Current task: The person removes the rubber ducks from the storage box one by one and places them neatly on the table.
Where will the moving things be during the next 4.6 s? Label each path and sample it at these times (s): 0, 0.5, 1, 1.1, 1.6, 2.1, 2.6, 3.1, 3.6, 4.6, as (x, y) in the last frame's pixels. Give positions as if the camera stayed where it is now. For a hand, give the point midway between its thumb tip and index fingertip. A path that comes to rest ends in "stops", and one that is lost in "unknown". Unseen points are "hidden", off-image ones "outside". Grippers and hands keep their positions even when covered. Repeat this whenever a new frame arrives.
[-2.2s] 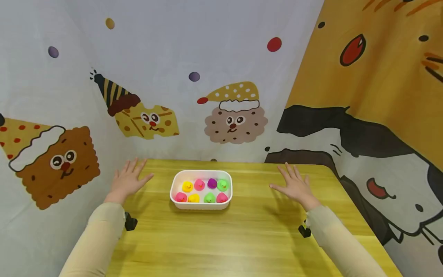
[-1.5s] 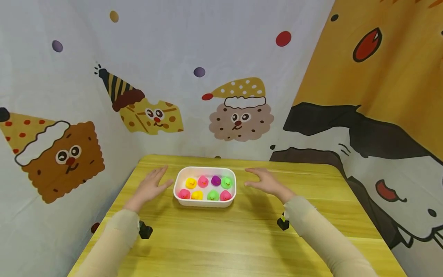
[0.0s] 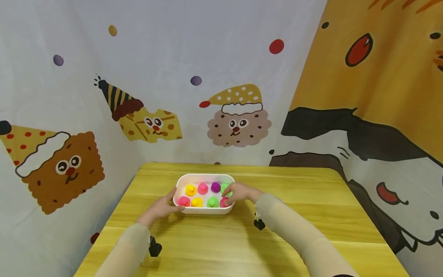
pink rubber duck: (224, 202) (224, 202) (225, 202) (225, 203) (225, 202) (224, 202) (224, 198) (228, 193) (234, 188) (248, 184)
right hand: (225, 201) (226, 203) (225, 205) (225, 205) (226, 206) (225, 203) (224, 197) (228, 192) (234, 187) (249, 183)

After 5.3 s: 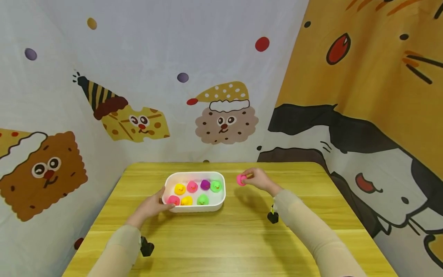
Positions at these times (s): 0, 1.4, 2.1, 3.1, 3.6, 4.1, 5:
right hand: (243, 179) (244, 183) (242, 186) (241, 183) (239, 179) (227, 180) (202, 193)

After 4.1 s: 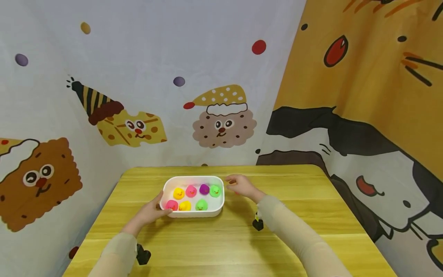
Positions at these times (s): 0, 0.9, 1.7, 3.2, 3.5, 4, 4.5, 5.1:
green rubber duck: (201, 205) (201, 205) (201, 205) (200, 206) (200, 205) (201, 201) (204, 199) (212, 197)
right hand: (226, 184) (199, 199) (198, 207) (199, 208) (200, 206) (201, 202) (204, 200) (211, 197)

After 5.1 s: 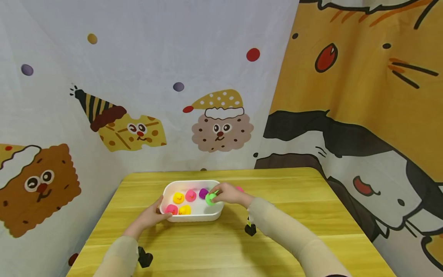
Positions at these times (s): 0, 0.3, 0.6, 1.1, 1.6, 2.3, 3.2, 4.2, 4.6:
green rubber duck: (211, 199) (214, 198) (215, 196) (221, 191) (231, 188) (240, 184) (251, 183) (254, 187) (252, 189)
right hand: (210, 199) (213, 198) (216, 196) (222, 192) (231, 187) (241, 184) (251, 182) (255, 186) (254, 188)

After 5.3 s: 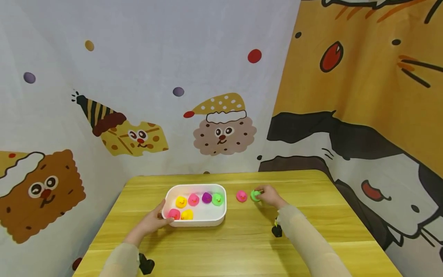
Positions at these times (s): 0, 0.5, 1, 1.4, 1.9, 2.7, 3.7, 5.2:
right hand: (257, 195) (257, 195) (256, 194) (255, 188) (242, 187) (219, 190) (193, 210) (182, 218)

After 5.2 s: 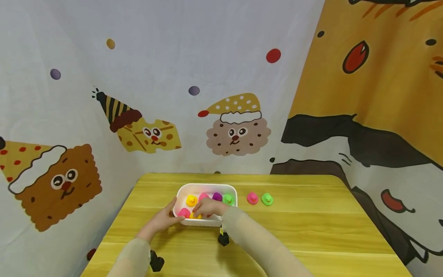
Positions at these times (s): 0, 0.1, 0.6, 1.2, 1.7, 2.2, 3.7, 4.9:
yellow rubber duck: (196, 215) (196, 216) (196, 216) (201, 214) (202, 213) (204, 213) (221, 200) (234, 193)
right hand: (193, 216) (193, 217) (194, 219) (198, 215) (199, 214) (202, 214) (220, 201) (234, 194)

